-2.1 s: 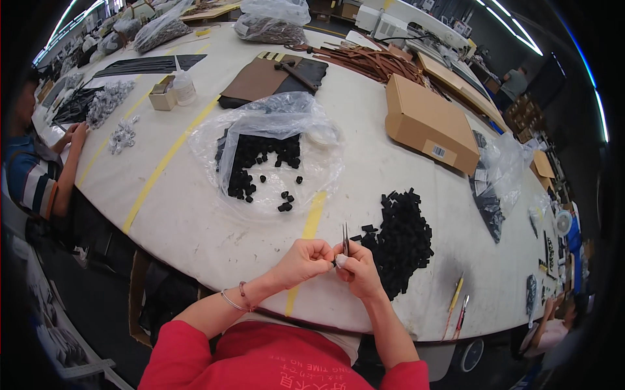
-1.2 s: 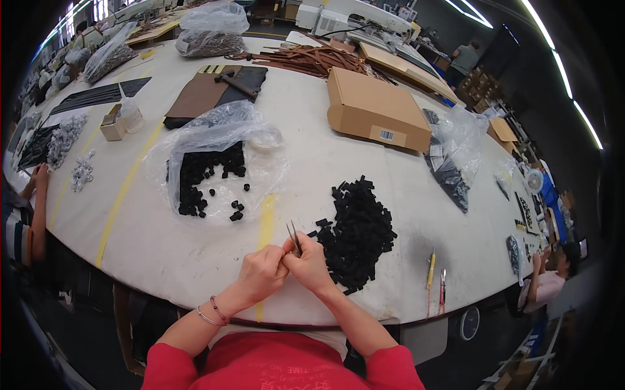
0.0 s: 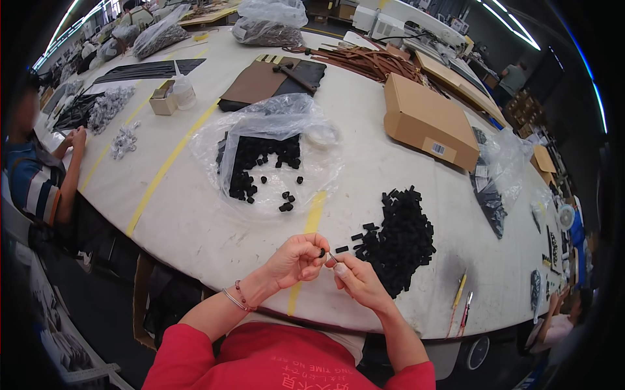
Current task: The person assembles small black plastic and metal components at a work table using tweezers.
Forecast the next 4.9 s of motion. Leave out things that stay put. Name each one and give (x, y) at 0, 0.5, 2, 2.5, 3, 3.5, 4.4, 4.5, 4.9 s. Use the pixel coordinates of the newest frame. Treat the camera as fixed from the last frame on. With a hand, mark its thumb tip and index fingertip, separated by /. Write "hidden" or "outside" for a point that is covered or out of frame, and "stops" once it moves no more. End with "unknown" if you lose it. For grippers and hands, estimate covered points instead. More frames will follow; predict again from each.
metal tweezers: (335, 259) (333, 260) (332, 256) (329, 256) (321, 254) (344, 257) (351, 258) (351, 259) (341, 270)
left hand: (317, 253)/(325, 249) (316, 254)/(324, 249) (312, 246)/(324, 259) (313, 253)/(317, 256) (309, 252)/(313, 247) (310, 247)/(318, 248) (322, 265)/(319, 259) (323, 267)/(320, 261) (320, 268)/(316, 265)
right hand: (337, 266)/(330, 268) (337, 266)/(328, 266) (334, 260)/(332, 248) (332, 262)/(331, 254) (330, 263)/(329, 252) (322, 261)/(320, 256) (330, 261)/(330, 261) (330, 263)/(329, 263) (325, 267)/(325, 266)

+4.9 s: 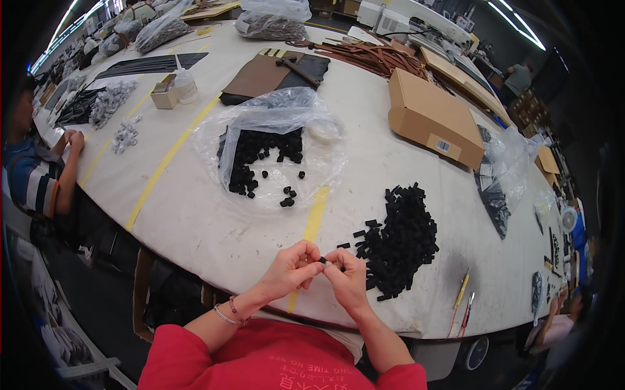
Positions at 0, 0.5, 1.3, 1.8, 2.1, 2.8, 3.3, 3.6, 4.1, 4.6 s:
metal tweezers: (342, 267) (359, 224) (353, 244) (345, 249) (332, 263) (352, 252) (354, 253) (338, 262) (349, 256) hidden
small black loop piece: (322, 260) (289, 188) hidden hidden hidden hidden hidden hidden hidden hidden
left hand: (320, 266)/(316, 262) (295, 209)/(288, 206) (325, 243)/(325, 245) (325, 252)/(321, 251) (326, 246)/(326, 253) (324, 257)/(325, 258) (318, 252)/(319, 259) (316, 250)/(314, 256) (333, 246)/(334, 253) (339, 243)/(337, 246)
right hand: (325, 264)/(325, 263) (367, 231)/(365, 230) (334, 254)/(331, 251) (335, 250)/(335, 249) (335, 255)/(337, 251) (334, 261)/(332, 256) (329, 261)/(329, 257) (331, 262)/(330, 253) (341, 253)/(340, 250) (348, 240)/(350, 242)

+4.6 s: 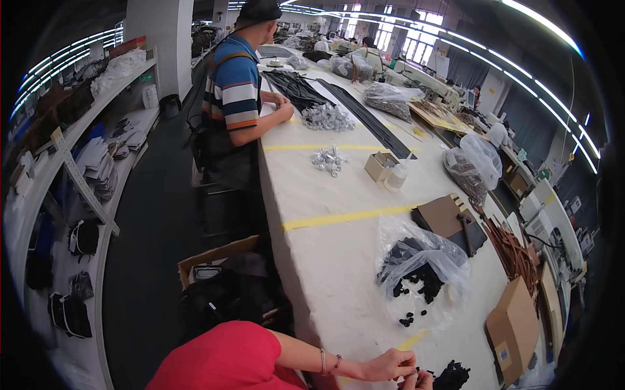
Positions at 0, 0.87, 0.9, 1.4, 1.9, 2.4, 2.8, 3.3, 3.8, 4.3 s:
left hand: (414, 369)/(409, 370) (406, 379)/(402, 380) (405, 382)/(403, 382) (400, 387)/(399, 385) (407, 378)/(405, 375) (399, 365)/(405, 367) (394, 367)/(400, 369) (392, 370)/(398, 374) (393, 374)/(399, 376) (402, 364)/(399, 376)
right hand: (414, 372)/(412, 374) (418, 377)/(415, 377) (418, 376)/(415, 377) (408, 385)/(407, 383) (408, 377)/(409, 382) (409, 379)/(395, 383) (400, 382)/(394, 378) (394, 385)/(387, 383) (396, 384)/(390, 385) (396, 384)/(409, 373)

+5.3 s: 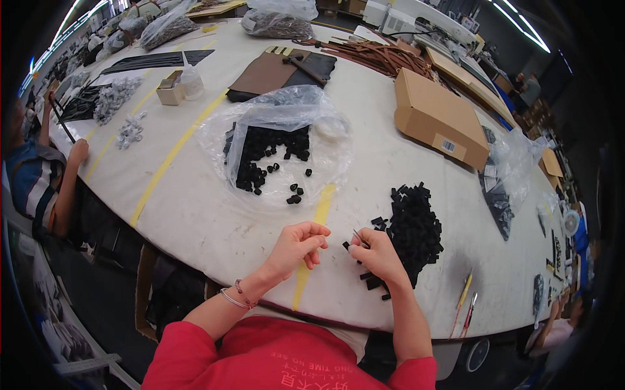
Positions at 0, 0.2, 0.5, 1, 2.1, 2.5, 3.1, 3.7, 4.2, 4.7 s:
metal tweezers: (362, 241) (356, 246) (361, 248) (358, 253) (351, 254) (350, 255) (336, 273) (370, 252) (363, 259) (360, 250)
small black loop piece: (347, 245) (339, 255) (341, 244) (340, 247) (340, 248) (338, 248) (337, 255) (346, 255) (349, 268) (343, 257)
left hand: (324, 238)/(328, 236) (334, 247)/(338, 246) (329, 241)/(333, 240) (332, 246)/(335, 248) (333, 254)/(332, 254) (332, 255)/(327, 255) (336, 250)/(332, 257) (342, 257)/(340, 257) (344, 272)/(344, 269) (343, 255)/(341, 253)
right hand: (354, 251)/(355, 247) (343, 256)/(345, 255) (341, 251)/(340, 241) (343, 252)/(343, 251) (344, 253)/(347, 249) (342, 255)/(344, 249) (344, 262)/(345, 258) (353, 254)/(351, 249) (353, 266)/(352, 261) (348, 251)/(351, 250)

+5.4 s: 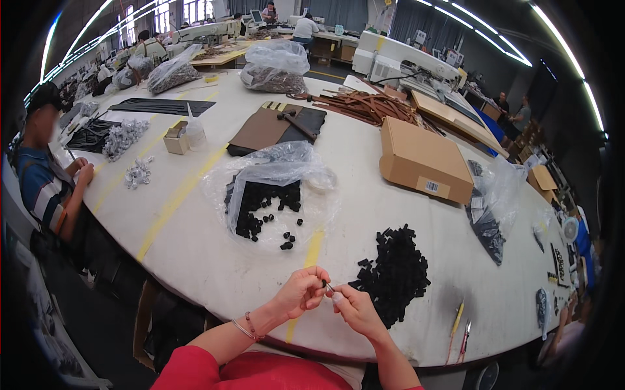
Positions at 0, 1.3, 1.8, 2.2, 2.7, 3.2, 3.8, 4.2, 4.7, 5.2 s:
metal tweezers: (331, 289) (333, 304) (331, 289) (333, 280) (329, 289) (335, 297) (353, 257) (361, 267) (355, 278) (353, 278)
small black loop piece: (324, 284) (325, 299) (324, 285) (325, 275) (322, 285) (313, 281) hidden hidden hidden hidden
left hand: (320, 284)/(325, 280) (323, 298)/(330, 298) (319, 283)/(326, 281) (317, 271)/(321, 277) (314, 280)/(317, 292) (307, 278)/(309, 288) (302, 243)/(308, 248) (337, 271)/(341, 270) (333, 274)/(333, 277) (336, 281)/(333, 283)
right hand: (336, 296)/(331, 295) (339, 308)/(331, 309) (332, 294)/(328, 289) (335, 283)/(334, 274) (329, 293)/(332, 283) (332, 301)/(334, 289) (362, 263)/(363, 260) (347, 273)/(346, 273) (342, 287)/(339, 285) (345, 280)/(346, 279)

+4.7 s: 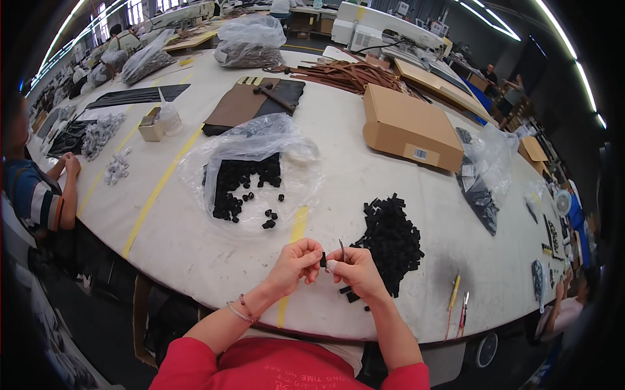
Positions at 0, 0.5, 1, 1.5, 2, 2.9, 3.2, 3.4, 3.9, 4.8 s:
metal tweezers: (343, 253) (341, 254) (334, 280) (350, 267) (340, 262) (321, 272) (322, 269) (321, 272) (320, 287) (324, 270)
small black loop piece: (323, 260) (328, 252) (329, 265) (327, 277) (321, 272) (311, 265) (311, 264) (312, 266) (313, 282) (317, 262)
left hand: (319, 251)/(320, 254) (324, 258)/(320, 260) (325, 261)/(323, 266) (326, 279)/(324, 278) (319, 268)/(317, 266) (306, 266)/(313, 261) (306, 266)/(313, 261) (307, 267)/(315, 264) (310, 280)/(317, 280) (306, 261)/(318, 271)
right hand: (330, 264)/(327, 261) (333, 256)/(334, 255) (333, 267)/(335, 266) (334, 273)/(331, 270) (326, 264)/(329, 263) (328, 273)/(323, 281) (330, 272)/(323, 274) (327, 276)/(323, 276) (327, 290)/(322, 292) (327, 272)/(326, 263)

